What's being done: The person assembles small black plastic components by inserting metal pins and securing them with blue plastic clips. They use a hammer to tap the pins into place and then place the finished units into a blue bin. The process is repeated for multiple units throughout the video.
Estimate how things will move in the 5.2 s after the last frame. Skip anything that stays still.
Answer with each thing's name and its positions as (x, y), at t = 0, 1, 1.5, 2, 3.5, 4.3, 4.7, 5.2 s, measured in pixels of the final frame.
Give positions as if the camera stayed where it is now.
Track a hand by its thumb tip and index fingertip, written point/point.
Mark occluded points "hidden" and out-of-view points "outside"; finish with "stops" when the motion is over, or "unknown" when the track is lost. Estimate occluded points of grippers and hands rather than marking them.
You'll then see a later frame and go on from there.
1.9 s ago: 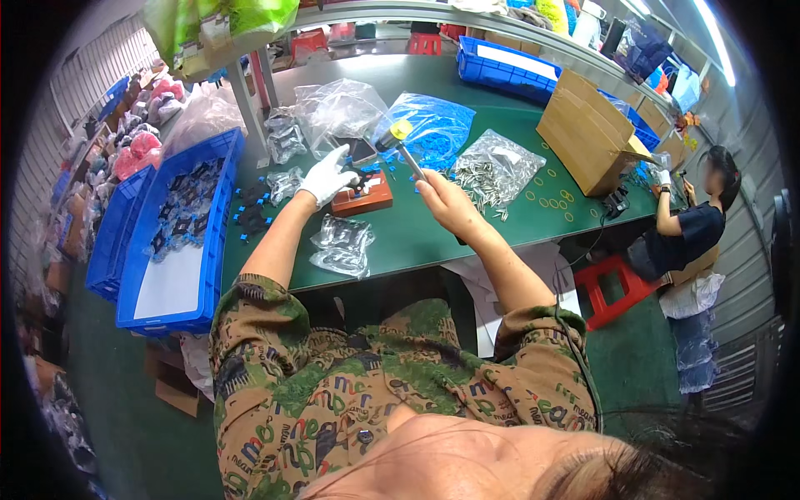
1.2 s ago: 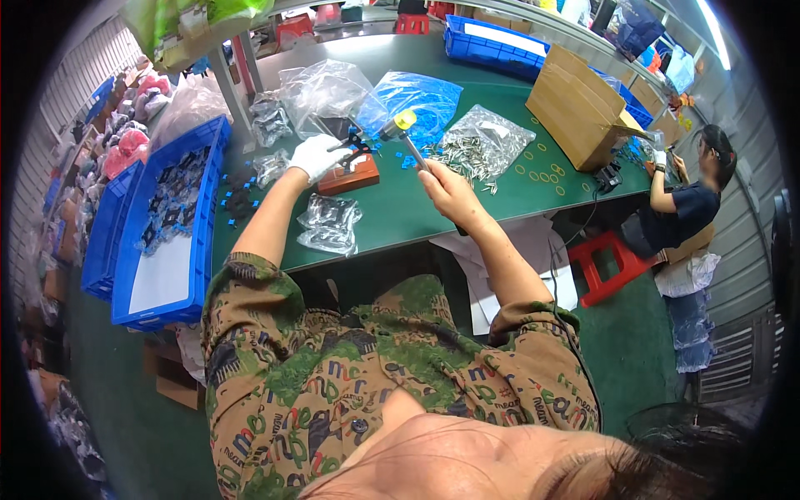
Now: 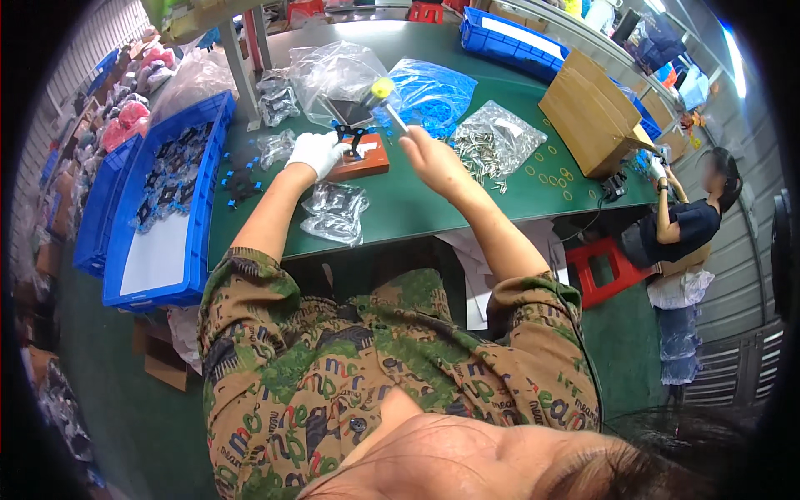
mallet with yellow tip and black grip: (406, 131) (435, 204) stops
black X-shaped bracket with four blue clips: (351, 139) (284, 178) stops
black X-shaped bracket: hidden hidden hidden (337, 198) (319, 202) (365, 234) (359, 238) (357, 240)
left hand: (347, 152)/(333, 147) (284, 178)/(275, 176) (292, 161)/(290, 151) (287, 198)/(286, 188) (289, 191)/(305, 178) (351, 220)/(364, 209) (345, 224)/(359, 215) (342, 224)/(357, 218)
right hand: (404, 142)/(409, 136) (435, 211)/(436, 197) (364, 211)/(361, 200) (330, 180)/(325, 177) (346, 109)/(341, 107) (391, 144)/(387, 140) (387, 151)/(384, 148) (392, 142)/(391, 141)

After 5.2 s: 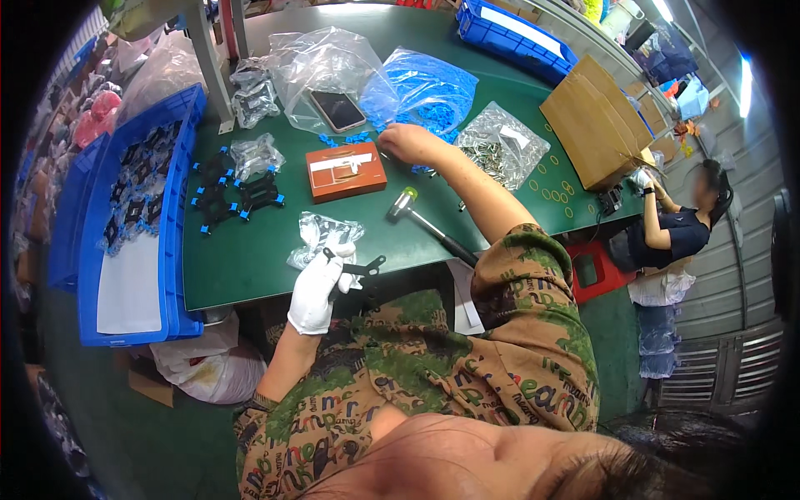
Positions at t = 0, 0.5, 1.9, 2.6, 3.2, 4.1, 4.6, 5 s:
black X-shaped bracket: (352, 275) (355, 276) (361, 297) (369, 342) (373, 349) stops
small metal pin: hidden hidden (360, 263) (365, 319) (369, 323) hidden hidden hidden
left hand: (335, 259)/(351, 249) (338, 262)/(354, 251) (364, 272)/(379, 277) (367, 331)/(373, 335) (369, 332)/(375, 342) stops
right hand: (384, 147)/(383, 146) (381, 152)/(380, 149) (378, 266)/(361, 259) (374, 318)/(366, 308) (377, 321)/(368, 314) (421, 166)/(415, 160) (422, 170)/(424, 166) (412, 180)/(424, 181)

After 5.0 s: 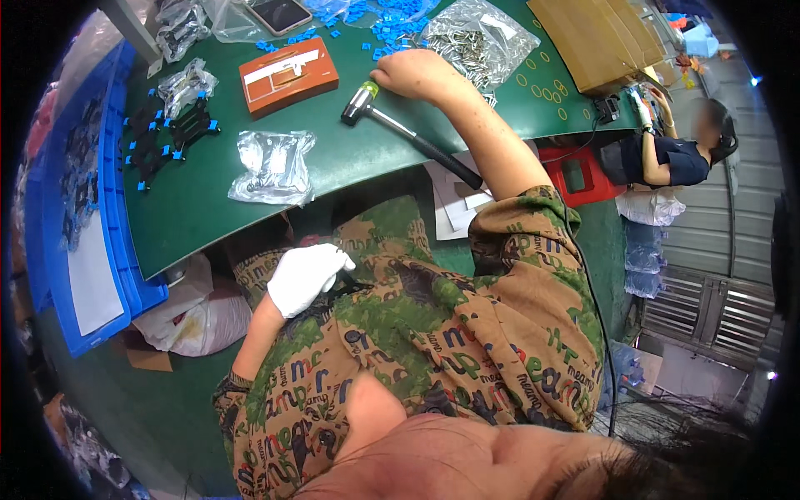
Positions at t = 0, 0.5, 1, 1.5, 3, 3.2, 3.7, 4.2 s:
small blue plastic clip: (372, 77) (339, 231) (344, 247) (344, 250) (345, 255) (344, 252) (346, 263) hidden
left hand: (341, 259)/(347, 270) (348, 266)/(351, 276) (356, 267)/(355, 273) (345, 273)/(353, 273) (357, 272)/(355, 278) (350, 275)/(352, 278) (356, 277)/(351, 282) (338, 272)/(343, 286)
right hand: (375, 74)/(390, 74) (358, 234)/(361, 231) (362, 249)/(366, 247) (358, 256)/(370, 250) (361, 258)/(368, 256) (360, 254)/(369, 251) (362, 267)/(372, 262) (339, 276)/(361, 281)

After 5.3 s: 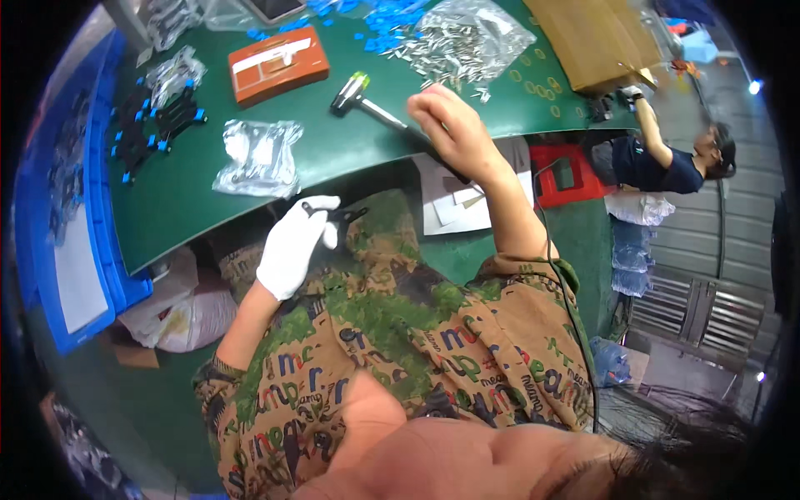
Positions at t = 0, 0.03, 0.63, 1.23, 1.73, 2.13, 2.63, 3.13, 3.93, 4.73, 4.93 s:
black X-shaped bracket: (335, 225) (336, 227) (336, 241) (336, 259) (331, 263) (330, 272) (330, 272) (331, 270) (334, 272) stops
small blue plastic clip: hidden hidden hidden hidden hidden hidden hidden hidden (312, 237) (325, 245) (329, 250)
small metal pin: hidden hidden (318, 215) (318, 237) (314, 238) (315, 247) (318, 246) hidden hidden hidden hidden
left hand: (324, 214)/(337, 202) (324, 216)/(337, 207) (327, 220)/(330, 224) (322, 246)/(332, 248) (314, 251)/(324, 254) (316, 256)/(323, 263) (320, 254)/(329, 261) (324, 256)/(329, 260) (326, 261)/(330, 265) (331, 260)/(323, 271) (334, 265)/(324, 275)
right hand: (417, 115)/(413, 110) (403, 132)/(398, 127) (330, 220)/(325, 214) (332, 231)/(315, 224) (326, 234)/(312, 229) (326, 243)/(312, 237) (367, 112)/(362, 101) (352, 32)/(371, 33) (319, 233)/(323, 223) (332, 248)/(343, 241) (335, 252)/(344, 245)

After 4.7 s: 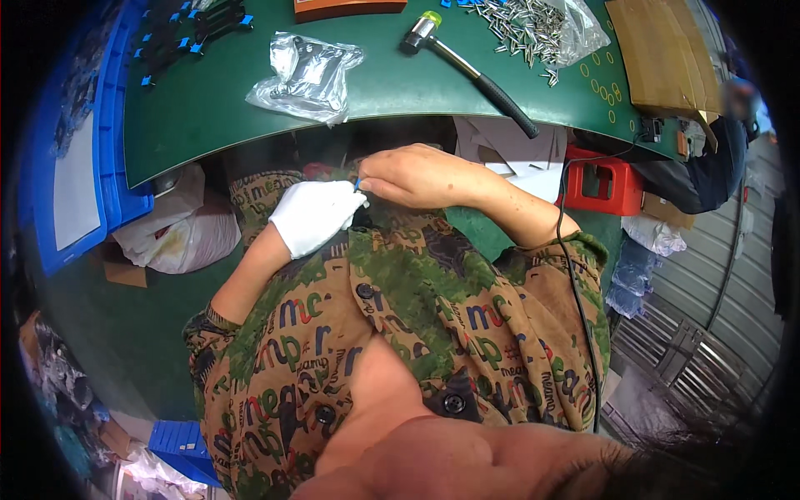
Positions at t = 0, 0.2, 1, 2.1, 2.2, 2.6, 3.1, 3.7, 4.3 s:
black X-shaped bracket: (360, 216) (360, 220) (301, 209) (359, 180) (361, 179) (362, 177) (367, 176) (361, 175) (355, 204)
small blue plastic clip: (358, 184) (360, 190) (309, 217) (360, 208) (361, 208) (361, 205) (362, 204) (351, 196) (338, 231)
small metal pin: hidden hidden hidden hidden hidden (506, 52) (450, 80) (352, 147) (347, 170)
left hand: (359, 201)/(346, 211) (360, 207)/(346, 215) (296, 208)/(311, 168) (345, 158)/(363, 154) (347, 157)/(364, 154) (346, 157)/(363, 153) (353, 156)/(366, 153) (351, 157)/(348, 158) (347, 180)/(359, 187)
right hand: (366, 189)/(377, 184) (367, 193)/(377, 188) (411, 125)/(409, 116) (503, 54)/(506, 51) (508, 55)/(510, 50) (511, 62)/(506, 53) (447, 97)/(440, 91) (362, 152)/(358, 144) (358, 169)/(348, 158)

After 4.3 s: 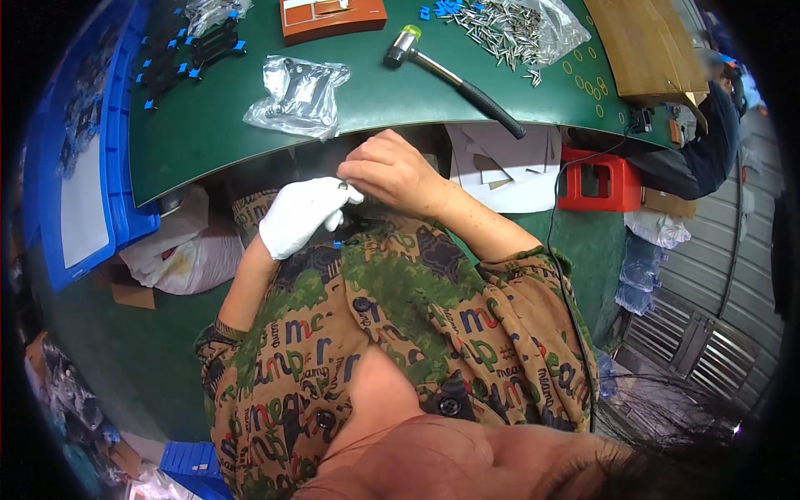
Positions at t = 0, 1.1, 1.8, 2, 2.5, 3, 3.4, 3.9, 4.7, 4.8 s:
black X-shaped bracket: (352, 216) (350, 214) (349, 222) (351, 221) (349, 222) (351, 220) (351, 222) (355, 230) stops
small blue plastic clip: (425, 12) (425, 12) (426, 14) (425, 17) (423, 9) (346, 181) (351, 178) (353, 193) stops
left hand: (343, 194)/(355, 200) (340, 189)/(349, 200) (340, 192)/(349, 203) (341, 192)/(349, 202) (344, 193)/(349, 204) (347, 196)/(352, 207) (349, 197)/(354, 209) (354, 205)/(361, 217) (358, 213)/(359, 222) (357, 213)/(359, 223)
right hand: (353, 182)/(342, 172) (362, 168)/(351, 157) (428, 24)/(428, 15) (427, 27)/(428, 16) (426, 18)/(429, 10) (355, 186)/(359, 179) (363, 181)/(368, 175) (366, 195)/(373, 191) stops

